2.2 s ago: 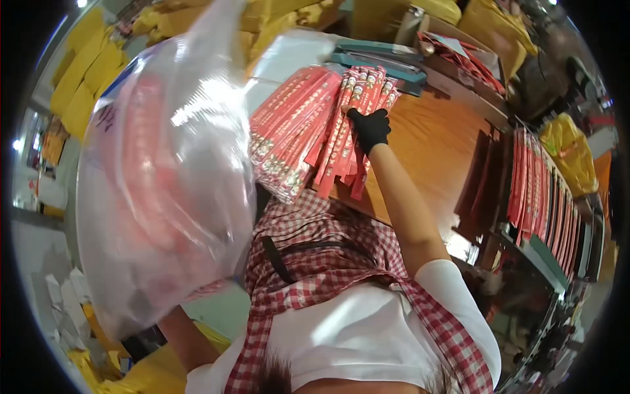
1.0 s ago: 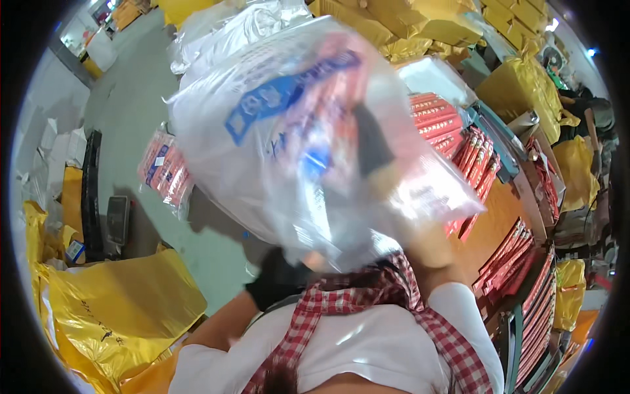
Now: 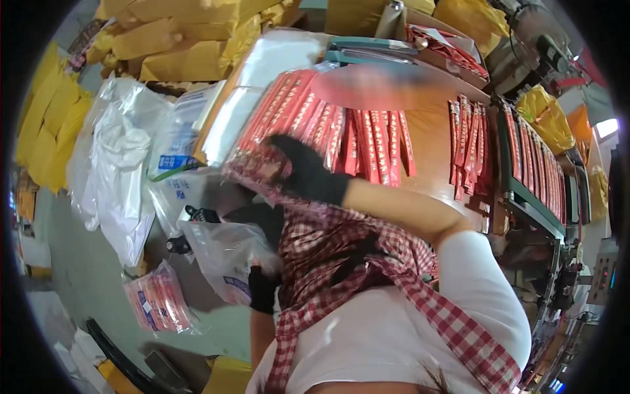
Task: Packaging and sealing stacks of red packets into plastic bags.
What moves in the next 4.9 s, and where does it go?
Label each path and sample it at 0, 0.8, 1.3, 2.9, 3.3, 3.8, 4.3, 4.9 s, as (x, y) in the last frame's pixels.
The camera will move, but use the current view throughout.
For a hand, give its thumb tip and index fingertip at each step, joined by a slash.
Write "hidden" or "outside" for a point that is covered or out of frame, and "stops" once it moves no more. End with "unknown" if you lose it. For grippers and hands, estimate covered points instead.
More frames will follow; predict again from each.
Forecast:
large translucent plastic bag with blue print: (228, 258) hidden hidden hidden hidden hidden hidden (232, 217)
bundle of long red packets: (281, 177) (396, 161) (399, 151) (396, 139) (395, 129) (437, 86) (442, 73) (396, 121)
small bunch of long red packets: (377, 143) (396, 96) hidden hidden hidden hidden hidden hidden
left hand: (264, 266)/(267, 272) (388, 101)/(354, 87) (404, 122)/(399, 121) (383, 110)/(382, 102) (372, 87)/(377, 91) (439, 108)/(433, 70) (414, 51)/(413, 49) (390, 103)/(411, 92)
right hand: (273, 174)/(272, 147) (404, 139)/(414, 143) (410, 127)/(411, 123) (407, 111)/(397, 107) (382, 94)/(375, 90) (432, 131)/(449, 98) (442, 107)/(458, 58) (434, 87)/(370, 59)

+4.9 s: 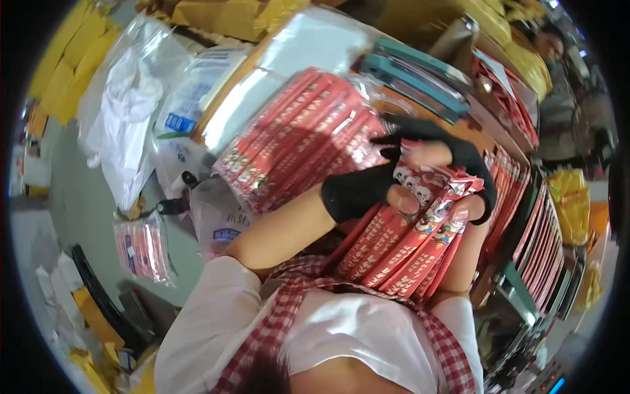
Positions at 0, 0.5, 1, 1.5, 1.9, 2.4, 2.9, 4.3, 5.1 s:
bundle of long red packets: (408, 231) (371, 216) (367, 214) (379, 218) (380, 214) (383, 218) (391, 223) (394, 244) (399, 219)
small clear plastic bag: hidden hidden (253, 123) (255, 122) (300, 88) (371, 101) (407, 115) (448, 149) (430, 174)
left hand: (412, 208)/(447, 176) (240, 140)/(242, 128) (256, 134)/(251, 134) (236, 115)/(236, 116) (279, 106)/(283, 110) (339, 128)/(344, 119) (370, 140)/(367, 127) (448, 218)/(453, 210) (375, 189)/(394, 180)
right hand: (472, 219)/(414, 137) (427, 152)/(397, 145) (428, 145)/(397, 133) (441, 155)/(410, 142) (420, 145)/(388, 135) (390, 138)/(371, 116) (413, 139)/(402, 133) (440, 191)/(444, 171) (417, 227)/(429, 221)

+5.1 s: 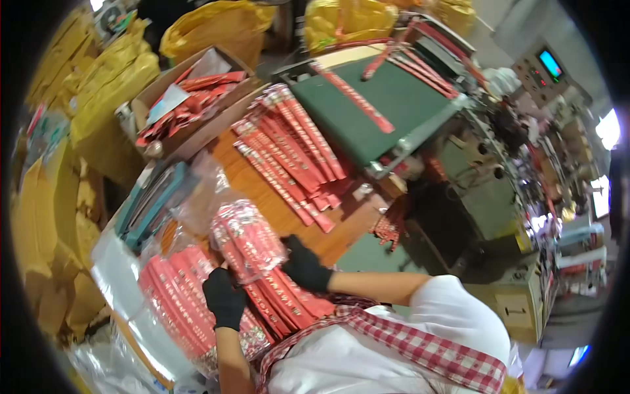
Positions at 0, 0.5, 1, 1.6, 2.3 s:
bundle of long red packets: (266, 271) (260, 273) (253, 264) (280, 260) (221, 286)
small clear plastic bag: (234, 225) (252, 265) (253, 259) (277, 253) (213, 275)
left hand: (234, 283)/(229, 263) (248, 352)/(249, 340) (209, 308)/(195, 291) (224, 268)/(223, 263) (122, 270)/(136, 263)
right hand: (279, 256)/(281, 238) (308, 299)/(309, 293) (503, 178)/(511, 174) (371, 272)/(376, 234) (249, 144)/(237, 123)

